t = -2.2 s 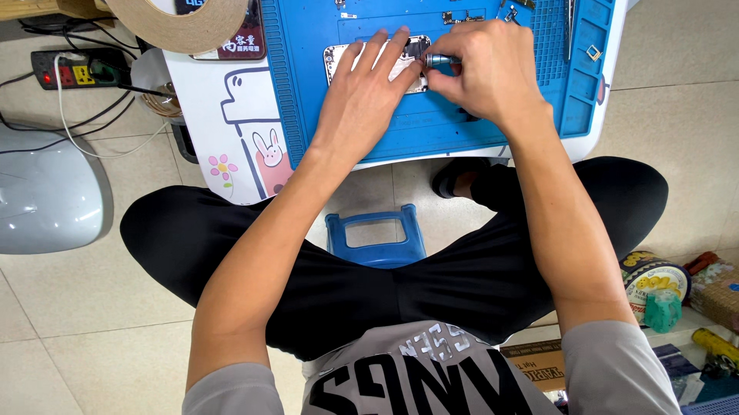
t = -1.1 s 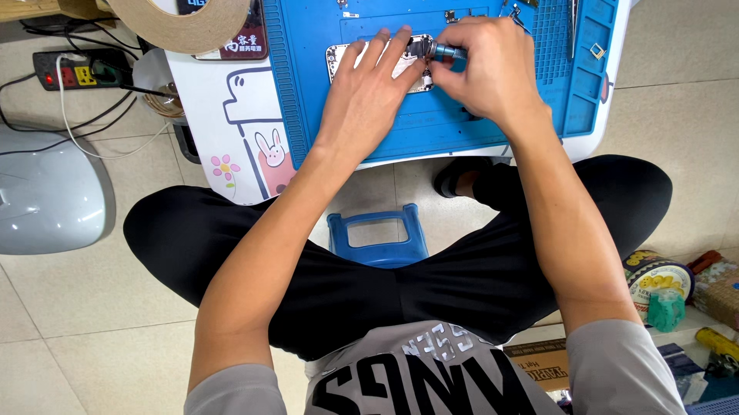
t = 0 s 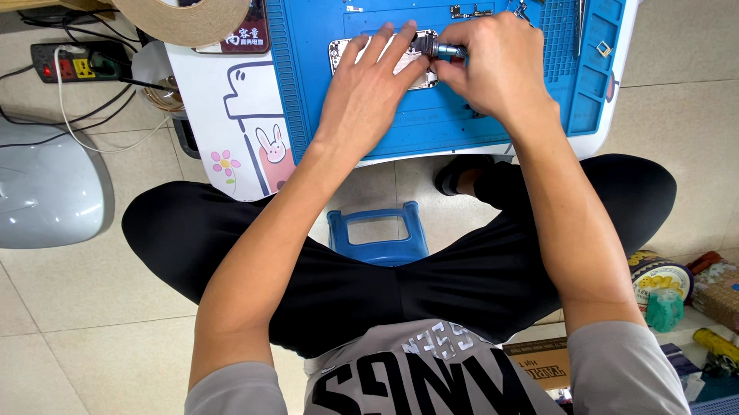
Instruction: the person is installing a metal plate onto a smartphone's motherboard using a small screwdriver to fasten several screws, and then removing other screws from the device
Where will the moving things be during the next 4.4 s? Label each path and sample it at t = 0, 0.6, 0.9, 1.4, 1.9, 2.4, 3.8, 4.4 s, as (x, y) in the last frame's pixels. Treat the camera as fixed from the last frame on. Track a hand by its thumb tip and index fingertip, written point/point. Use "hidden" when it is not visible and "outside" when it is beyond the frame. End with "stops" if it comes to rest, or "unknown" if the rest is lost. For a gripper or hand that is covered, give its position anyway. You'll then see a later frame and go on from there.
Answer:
small blue precision screwdriver: (451, 52) (456, 51) (467, 54) (487, 113) (466, 114) (525, 85) (545, 95) (541, 94)
left hand: (390, 78)/(423, 58) (393, 79)/(426, 57) (395, 76)/(426, 56) (395, 71)/(426, 54) (396, 68)/(425, 56) (407, 66)/(427, 42) (460, 90)/(465, 89) (461, 93)/(465, 92)
right hand: (440, 61)/(441, 48) (455, 58)/(440, 44) (466, 65)/(447, 46) (488, 99)/(468, 106) (445, 106)/(443, 106) (510, 74)/(503, 69) (536, 85)/(521, 82) (529, 84)/(517, 81)

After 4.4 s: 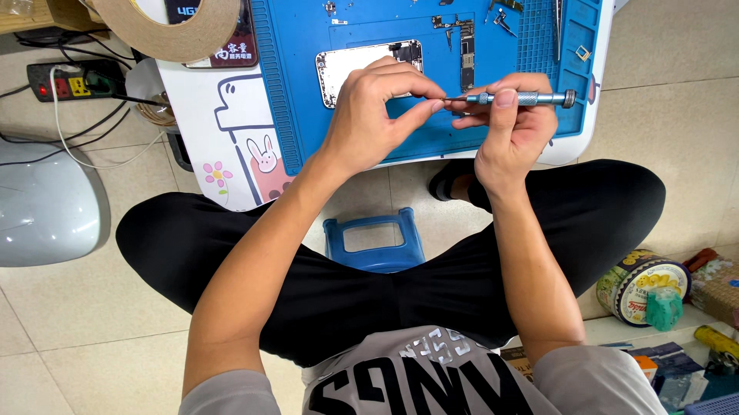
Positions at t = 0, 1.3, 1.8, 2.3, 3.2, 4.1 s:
small blue precision screwdriver: (517, 99) (502, 42) (463, 34) (460, 35) (444, 38) (439, 46)
left hand: (442, 100)/(445, 99) (397, 105)/(411, 72) (400, 102)/(412, 72) (400, 102)/(414, 67) stops
right hand: (505, 89)/(495, 87) (490, 33)/(481, 36) (438, 35)/(442, 43) (437, 34)/(442, 42) (421, 40)/(430, 43) (418, 51)/(438, 29)

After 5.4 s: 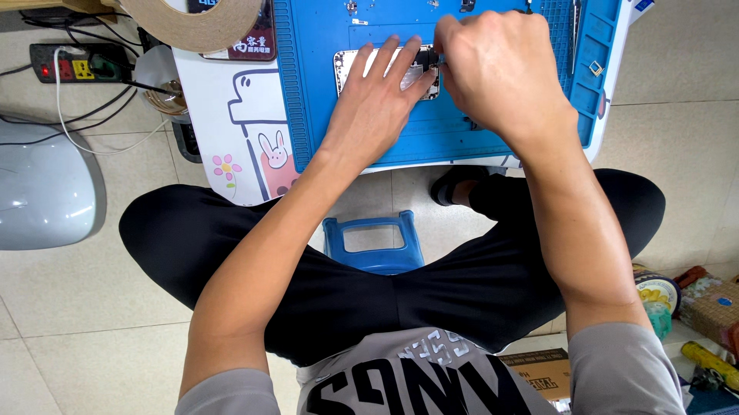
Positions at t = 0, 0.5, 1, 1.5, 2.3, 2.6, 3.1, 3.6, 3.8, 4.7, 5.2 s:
small blue precision screwdriver: (440, 58) hidden hidden hidden hidden hidden hidden hidden hidden (462, 147) (451, 147)
right hand: (444, 58)/(458, 41) (439, 55)/(466, 57) (436, 49)/(472, 56) (437, 47)/(469, 61) (459, 56)/(463, 59) (458, 53)/(466, 60) (442, 61)/(457, 60) (450, 54)/(460, 57) (446, 58)/(470, 57) (445, 139)/(448, 134) (434, 138)/(435, 133)

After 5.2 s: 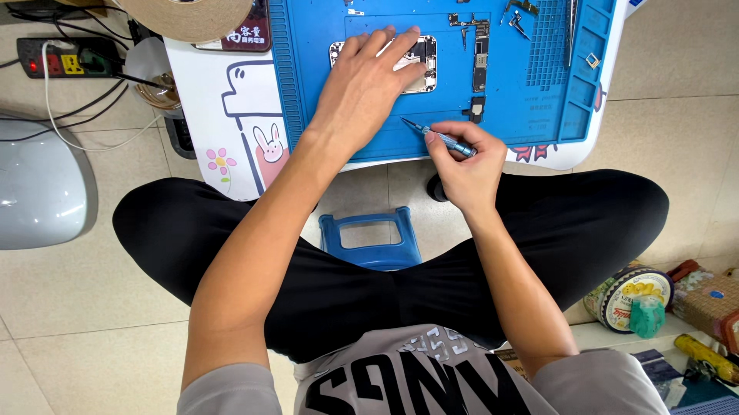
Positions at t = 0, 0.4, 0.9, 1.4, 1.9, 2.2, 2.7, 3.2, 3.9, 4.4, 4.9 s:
small blue precision screwdriver: (447, 141) (457, 133) (494, 117) (489, 123) (524, 113) (602, 61) (574, 66) (557, 70) (552, 62) (545, 59) (547, 54)
left hand: (392, 79)/(420, 67) (389, 81)/(420, 62) (451, 82)/(459, 70) (452, 80)/(460, 72) (457, 75)/(460, 72) (466, 85)/(468, 83) (465, 88)/(467, 86) (468, 93)/(466, 91) (466, 96)/(467, 93) (464, 95)/(464, 95) (463, 96)/(463, 88)
right hand: (430, 132)/(431, 127) (441, 126)/(442, 121) (483, 112)/(490, 103) (474, 114)/(484, 107) (516, 117)/(527, 108) (601, 64)/(598, 45) (573, 62)/(564, 53) (556, 64)/(547, 60) (530, 61)/(552, 30) (508, 70)/(611, 31) (511, 64)/(617, 24)

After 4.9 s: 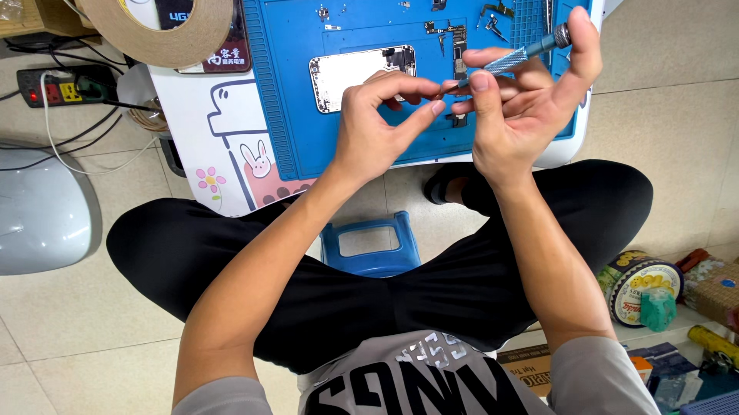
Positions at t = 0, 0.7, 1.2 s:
small blue precision screwdriver: (515, 58) (467, 47) (449, 53)
left hand: (438, 102)/(437, 95) (389, 86)/(404, 72) (389, 83)/(402, 72)
right hand: (481, 68)/(579, 24) (448, 53)/(504, 16) (431, 62)/(472, 28)

